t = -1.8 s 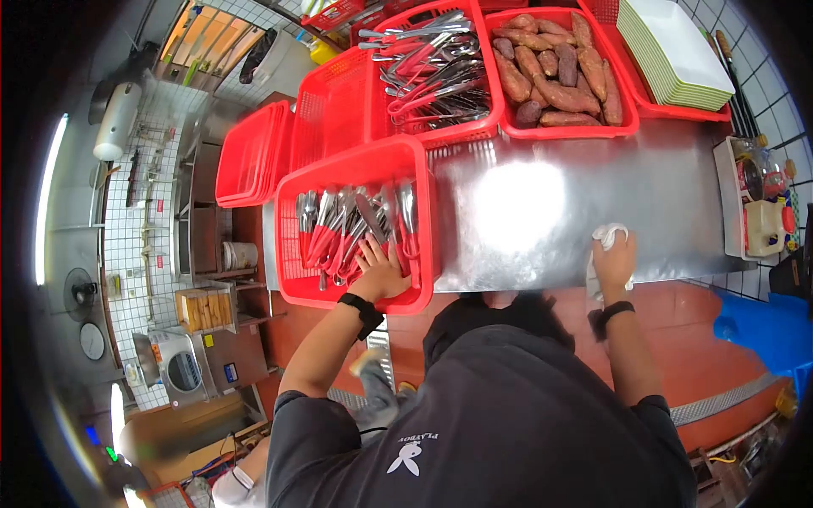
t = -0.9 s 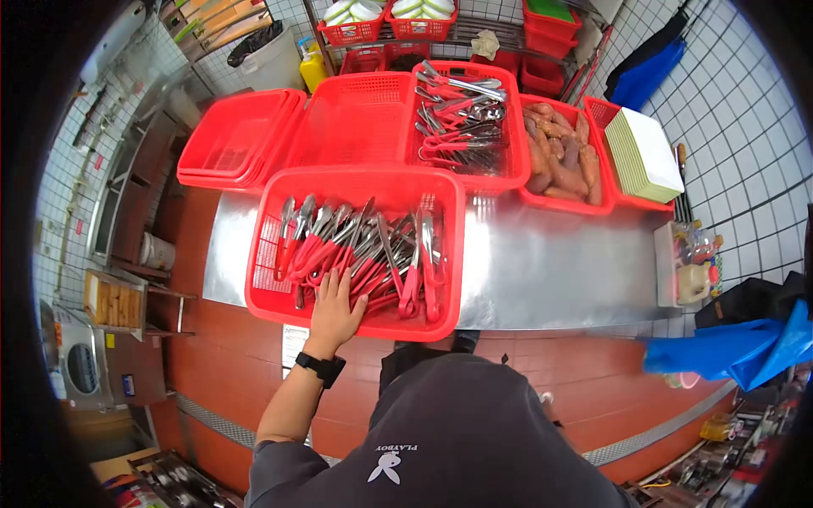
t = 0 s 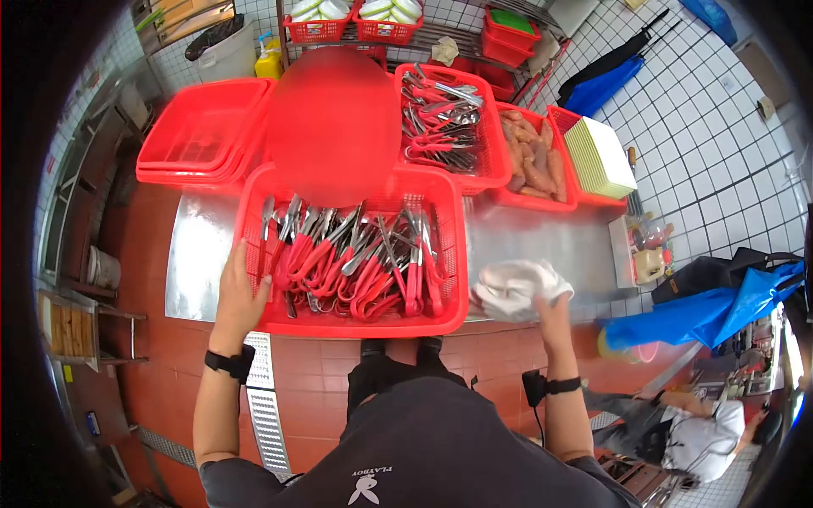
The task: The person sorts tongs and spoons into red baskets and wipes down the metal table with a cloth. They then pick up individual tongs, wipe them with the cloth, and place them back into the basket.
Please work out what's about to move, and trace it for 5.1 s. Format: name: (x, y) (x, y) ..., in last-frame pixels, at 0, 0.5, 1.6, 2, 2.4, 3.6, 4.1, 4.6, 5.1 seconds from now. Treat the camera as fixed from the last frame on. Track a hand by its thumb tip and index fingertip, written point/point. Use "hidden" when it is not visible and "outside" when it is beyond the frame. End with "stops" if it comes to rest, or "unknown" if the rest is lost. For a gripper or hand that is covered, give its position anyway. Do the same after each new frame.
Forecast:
white cloth: (518, 287) (466, 249) (454, 240) (454, 239) (450, 240) (455, 237) stops
left hand: (271, 282)/(251, 242) (262, 292)/(276, 263) (241, 276)/(250, 267) stops
right hand: (532, 296)/(541, 282) (450, 296)/(457, 259) (455, 272)/(441, 260) (455, 274)/(446, 264) (454, 272)/(450, 265) (456, 275)/(452, 265) (455, 278)/(450, 268) (456, 274)/(452, 265) (455, 268)/(453, 258)

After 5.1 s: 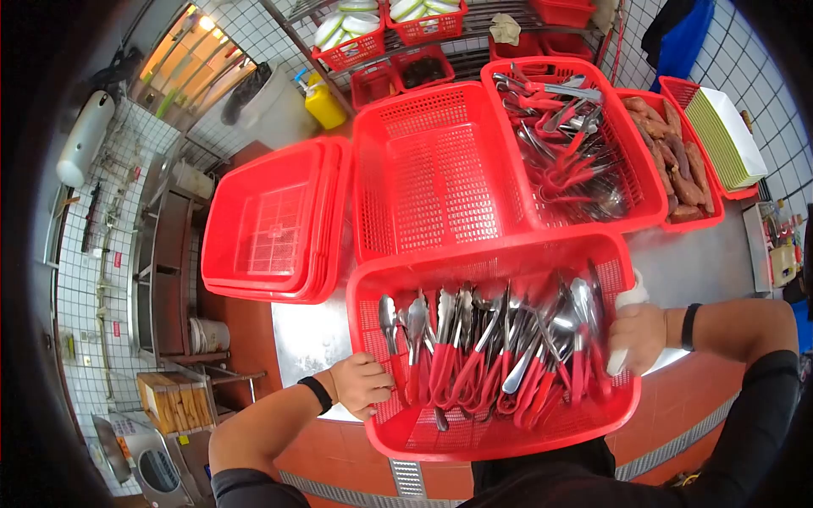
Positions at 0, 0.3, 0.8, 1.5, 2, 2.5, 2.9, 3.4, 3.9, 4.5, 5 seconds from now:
white cloth: (626, 317) (627, 316) (628, 319) (651, 318) (655, 457) (749, 272) (679, 307) (690, 305) (690, 306) (684, 327) (578, 349)
red-handled metal tongs: hidden hidden hidden hidden hidden hidden (565, 172) (565, 172) (577, 158) (252, 454) (568, 354)
left hand: (373, 409)/(381, 394) (371, 409)/(379, 394) (370, 404)/(379, 387) (364, 397)/(377, 383) (371, 396)/(376, 382) (380, 393)/(390, 376) (403, 390)/(398, 364) (565, 200)/(557, 177) (585, 180)/(569, 150) (374, 467)/(325, 438) (572, 439)/(538, 411)
right hand: (629, 364)/(628, 353) (628, 365)/(626, 355) (630, 368)/(623, 358) (635, 346)/(637, 332) (692, 431)/(682, 428) (777, 325)/(769, 315) (683, 344)/(698, 315) (687, 331)/(699, 306) (687, 332)/(698, 310) (702, 330)/(698, 316) (599, 400)/(589, 344)

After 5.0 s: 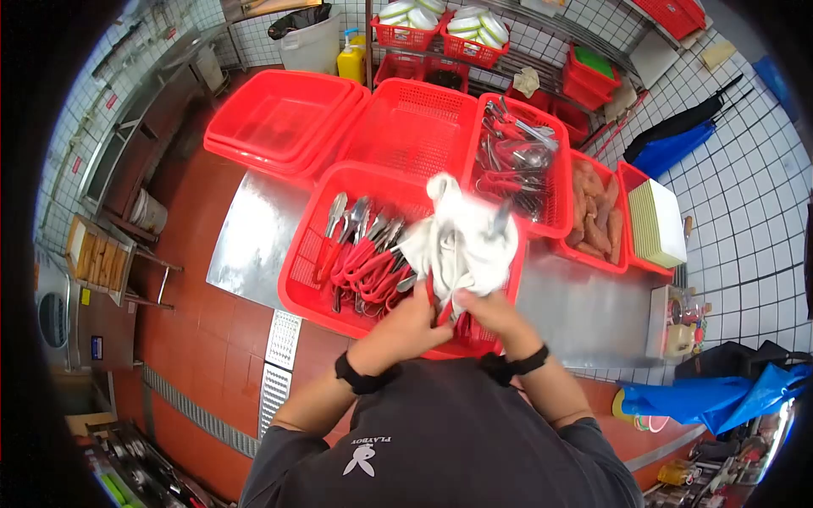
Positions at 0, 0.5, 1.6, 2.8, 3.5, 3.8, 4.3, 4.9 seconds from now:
white cloth: (462, 244) (529, 280) (501, 297) (540, 306) (529, 336) (565, 331) (586, 335) (541, 332)
red-handled metal tongs: (455, 273) (503, 299) (524, 319) (497, 333) (530, 350) (530, 358) (396, 275) (385, 261)
left hand: (442, 318)/(422, 289) (472, 348)/(464, 319) (499, 366)/(496, 342) (477, 359)/(473, 333) (506, 385)/(494, 352) (499, 381)/(487, 360) (392, 329)/(385, 317) (377, 299)/(365, 274)
right hand: (468, 285)/(471, 251) (519, 288)/(519, 264) (528, 292)/(503, 283) (551, 305)/(548, 292) (567, 331)/(542, 304) (578, 331)/(575, 301) (588, 323)/(579, 319) (523, 336)/(528, 326)

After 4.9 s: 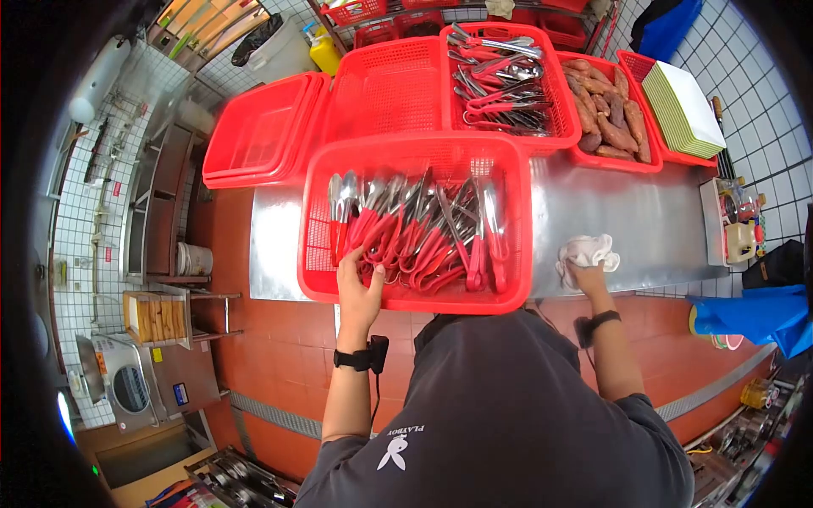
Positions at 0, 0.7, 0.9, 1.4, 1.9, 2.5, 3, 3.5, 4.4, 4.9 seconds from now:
white cloth: (587, 257) (587, 257) (587, 258) (596, 254) (591, 251) (571, 314) (549, 383) (452, 388) (609, 299) (606, 254)
pink-red-handled metal tongs: (497, 102) (497, 102) (497, 102) (497, 102) (504, 95) (482, 288) (414, 382) (444, 392) (368, 230) (389, 192)
left hand: (380, 267)/(362, 245) (394, 265)/(391, 264) (378, 253)/(379, 254) (487, 119)/(487, 99) (493, 113)/(482, 95) (449, 342)/(435, 310) (383, 418)/(377, 388) (397, 426)/(402, 401) (368, 268)/(346, 257) (391, 206)/(368, 189)
right hand: (568, 265)/(571, 253) (565, 263)/(580, 249) (568, 267)/(586, 249) (589, 263)/(590, 246) (581, 271)/(587, 244) (554, 306)/(560, 276) (581, 383)/(577, 351) (463, 368)/(454, 363) (605, 270)/(606, 279) (601, 234)/(603, 239)

